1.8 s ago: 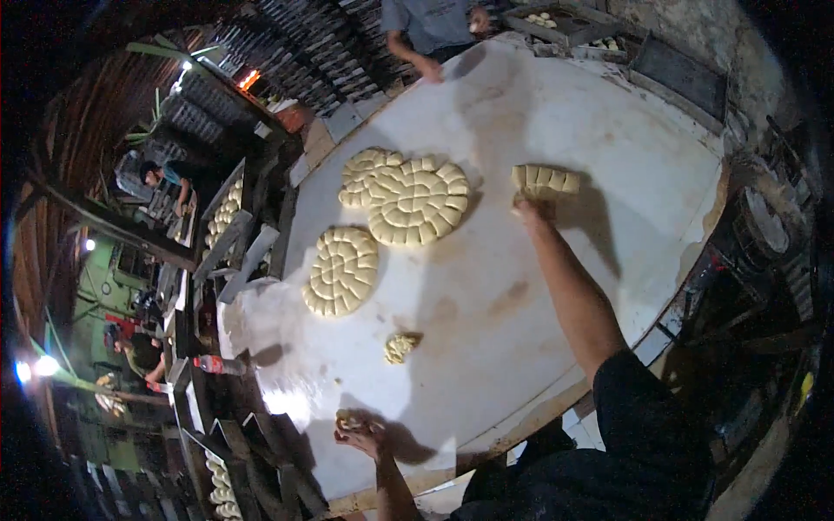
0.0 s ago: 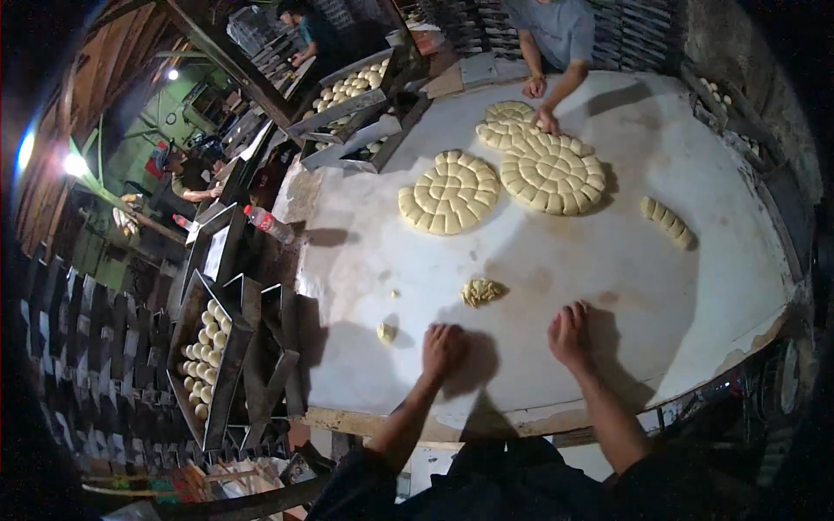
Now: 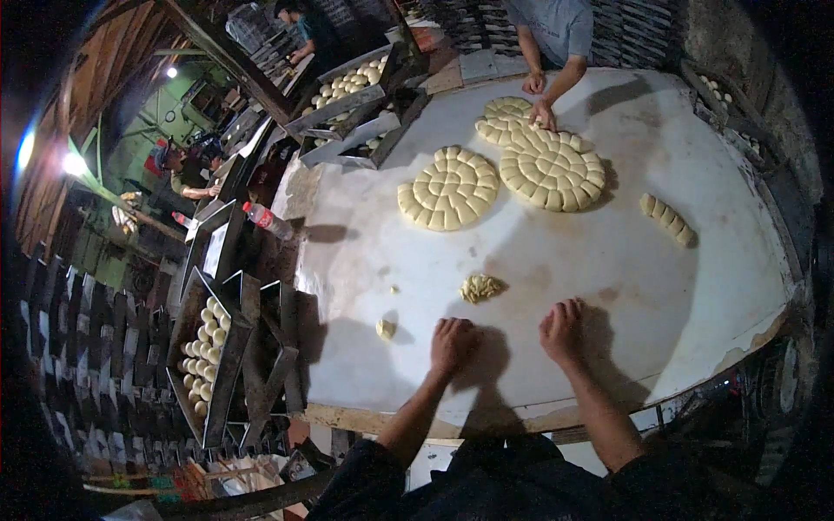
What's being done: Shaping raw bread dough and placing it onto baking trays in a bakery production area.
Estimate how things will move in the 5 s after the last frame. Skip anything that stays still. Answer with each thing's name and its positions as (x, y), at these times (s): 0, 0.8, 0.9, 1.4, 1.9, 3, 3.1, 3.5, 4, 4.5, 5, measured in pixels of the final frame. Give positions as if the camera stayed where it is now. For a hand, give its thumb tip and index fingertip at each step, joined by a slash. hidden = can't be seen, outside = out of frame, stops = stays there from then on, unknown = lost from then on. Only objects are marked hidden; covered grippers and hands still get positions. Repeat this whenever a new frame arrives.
small dough ball: hidden (591, 341) (609, 338) (164, 325) hidden hidden hidden hidden hidden hidden hidden
small dough ball: hidden hidden hidden hidden hidden (557, 292) (495, 326) (456, 368) hidden hidden hidden
small dough ball: hidden hidden hidden hidden hidden hidden hidden (475, 376) (596, 391) (591, 372) (585, 354)
left hand: (474, 337)/(472, 329) (443, 405)/(449, 389) (357, 415)/(361, 394) (197, 333)/(195, 326) (166, 266)/(160, 248) (566, 300)/(566, 289) (489, 322)/(498, 311) (449, 369)/(460, 364) (424, 382)/(422, 372) (457, 401)/(456, 389) (432, 379)/(429, 370)
right hand: (551, 317)/(555, 312) (579, 335)/(583, 336) (599, 325)/(599, 333) (172, 325)/(165, 311) (279, 266)/(284, 265) (651, 295)/(654, 296) (631, 309)/(634, 311) (465, 374)/(478, 365) (593, 376)/(599, 373) (558, 382)/(559, 373) (577, 348)/(579, 341)

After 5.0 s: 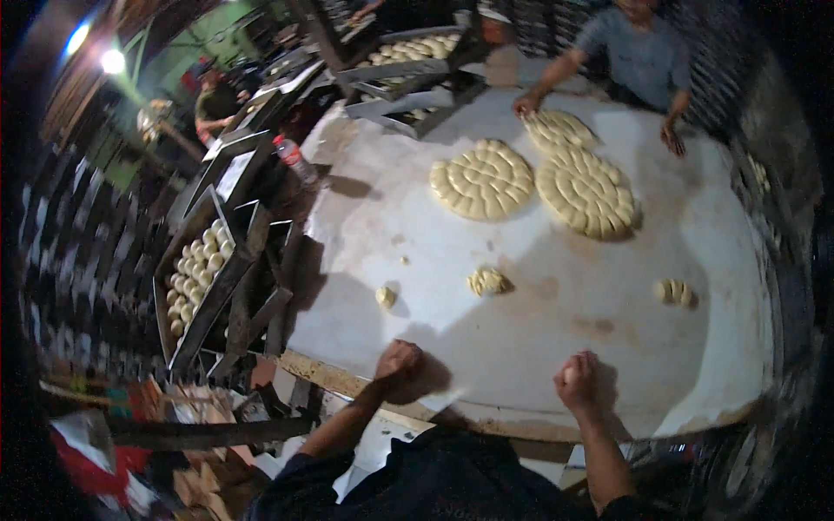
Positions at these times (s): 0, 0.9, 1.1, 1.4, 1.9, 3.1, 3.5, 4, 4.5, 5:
small dough ball: (571, 375) (275, 244) (220, 213) (213, 224) hidden hidden hidden hidden hidden hidden
small dough ball: hidden hidden hidden hidden hidden (410, 393) (470, 372) (567, 367) (571, 375) (575, 383)
left hand: (419, 356)/(419, 347) (189, 232)/(185, 215) (206, 233)/(206, 229) (178, 217)/(174, 203) (430, 180)/(446, 156) (401, 385)/(399, 372) (387, 372)/(382, 363) (478, 337)/(463, 322) (472, 335)/(471, 327) (472, 334)/(475, 326)
right hand: (565, 367)/(568, 361) (431, 260)/(433, 264) (213, 222)/(208, 206) (207, 226)/(207, 218) (584, 321)/(585, 323) (524, 363)/(521, 361) (460, 377)/(480, 358) (569, 341)/(577, 340) (564, 332)/(569, 328) (588, 317)/(591, 316)

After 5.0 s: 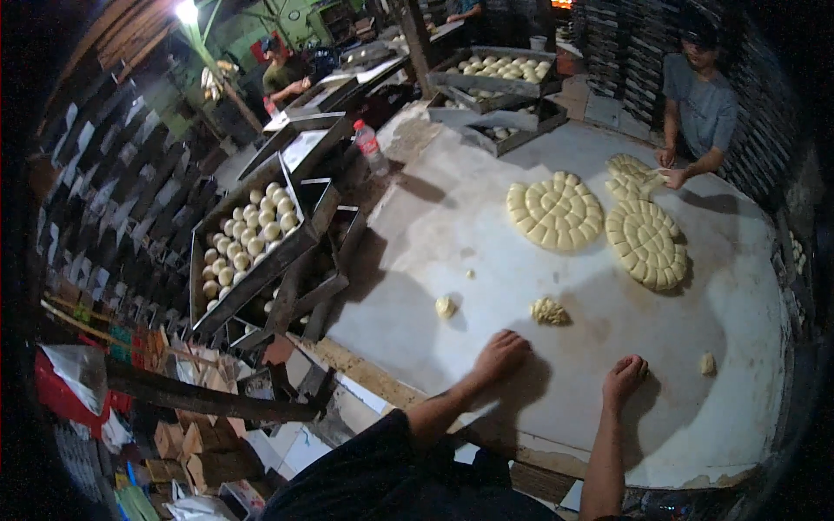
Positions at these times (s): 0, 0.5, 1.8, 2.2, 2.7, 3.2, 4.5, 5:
empty stained metal tray: (300, 143) (300, 143) (300, 143) (300, 143) (300, 143) (292, 152) (171, 239) (253, 239)
small dough ball: (604, 422) (606, 430) (285, 181) (285, 181) (285, 181) (285, 181) hidden hidden
left hand: (520, 358)/(524, 351) (347, 349)/(366, 343) (174, 363)/(168, 354) (179, 239)/(178, 230) (248, 181)/(256, 190) (279, 173)/(291, 181) (154, 332)/(154, 321) (229, 349)/(236, 326)
right hand: (626, 361)/(629, 361) (607, 417)/(603, 421) (446, 210)/(451, 208) (453, 323)/(459, 323) (422, 479)/(435, 478) (371, 490)/(378, 489) (527, 490)/(534, 486) (352, 412)/(358, 390)

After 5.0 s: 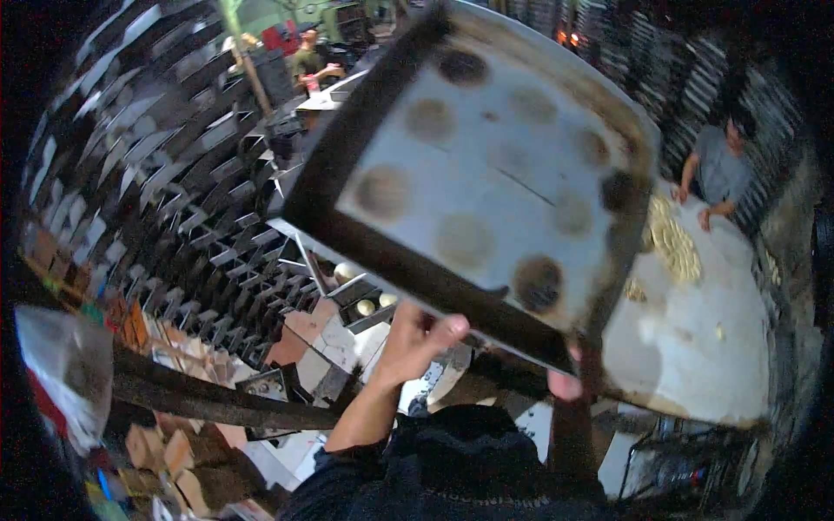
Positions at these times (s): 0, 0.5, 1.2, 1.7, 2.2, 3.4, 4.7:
metal tray of dough balls: (326, 267) (396, 203) (373, 99) (357, 96) (381, 104) (381, 104) hidden
metal tray of dough balls: (431, 272) (431, 272) (431, 272) (431, 272) (431, 272) (395, 183) (398, 128)
metal tray of dough balls: (481, 244) (481, 244) (481, 244) (481, 244) (481, 244) (481, 244) (393, 249)
empty stained metal tray: (476, 189) (692, 263) (707, 318) (694, 334) (696, 323) (642, 320) (618, 271)
left hand: (441, 318)/(422, 293) (318, 263)/(332, 270) (289, 139)/(303, 127) (348, 123)/(357, 121) (396, 136)/(393, 139) (273, 254)/(276, 249) (321, 311)/(329, 320)
right hand: (559, 368)/(567, 344) (670, 426)/(677, 394) (651, 458)/(657, 445) (629, 470)/(613, 480) (640, 487)/(639, 486) (631, 431)/(628, 433) (634, 385)/(637, 367)

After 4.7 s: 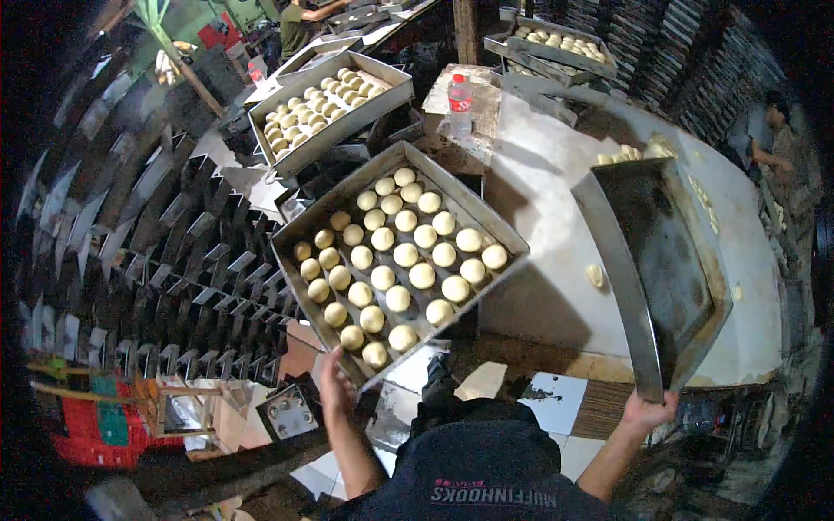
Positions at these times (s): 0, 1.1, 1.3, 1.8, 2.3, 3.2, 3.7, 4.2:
metal tray of dough balls: (395, 260) (312, 82) (291, 68) (312, 80) (330, 95) stops
metal tray of dough balls: hidden (402, 256) (402, 256) (402, 256) (402, 256) (334, 301) (209, 160) (303, 76)
empty stained metal tray: (658, 267) (704, 281) (701, 265) (655, 236) (664, 269) (646, 247) (513, 248) (470, 269)
left hand: (326, 349)/(336, 353) (256, 165)/(265, 155) (287, 99)/(294, 98) (342, 109)/(308, 119) (371, 255)/(315, 255) (303, 399)/(303, 384) (153, 317)/(156, 320) (235, 117)/(240, 124)
right hand: (671, 393)/(673, 369) (678, 424)/(688, 404) (678, 414)/(680, 400) (673, 391)/(684, 362) (691, 409)/(697, 381) (693, 368)/(689, 349) (606, 346)/(602, 350) (565, 374)/(559, 387)

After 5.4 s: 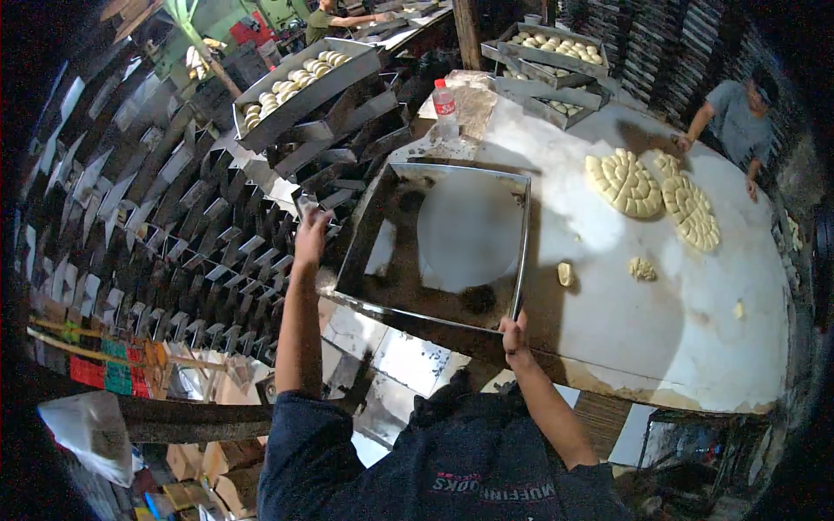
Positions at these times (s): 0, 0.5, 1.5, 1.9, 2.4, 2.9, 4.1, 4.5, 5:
small dough ball: (739, 310) (739, 310) (745, 318) (729, 333) (718, 349) (705, 365) (715, 339) (695, 347) (538, 286)
small dough ball: hidden hidden hidden (671, 224) (648, 308) (611, 323) hidden hidden (468, 307)
left hand: (327, 215)/(325, 209) (370, 305)/(355, 295) (661, 344)/(664, 331) (682, 216)/(672, 217) (651, 317)/(642, 297) (608, 336)/(597, 323) (585, 329)/(585, 322) (612, 365)/(623, 346) (468, 310)/(452, 281)
right hand: (504, 319)/(507, 311) (508, 328)/(511, 304) (730, 323)/(744, 325) (707, 337)/(715, 332) (705, 347)/(710, 347) (710, 356)/(706, 355) (699, 342)/(701, 339) (689, 347)/(690, 345) (537, 298)/(538, 275)

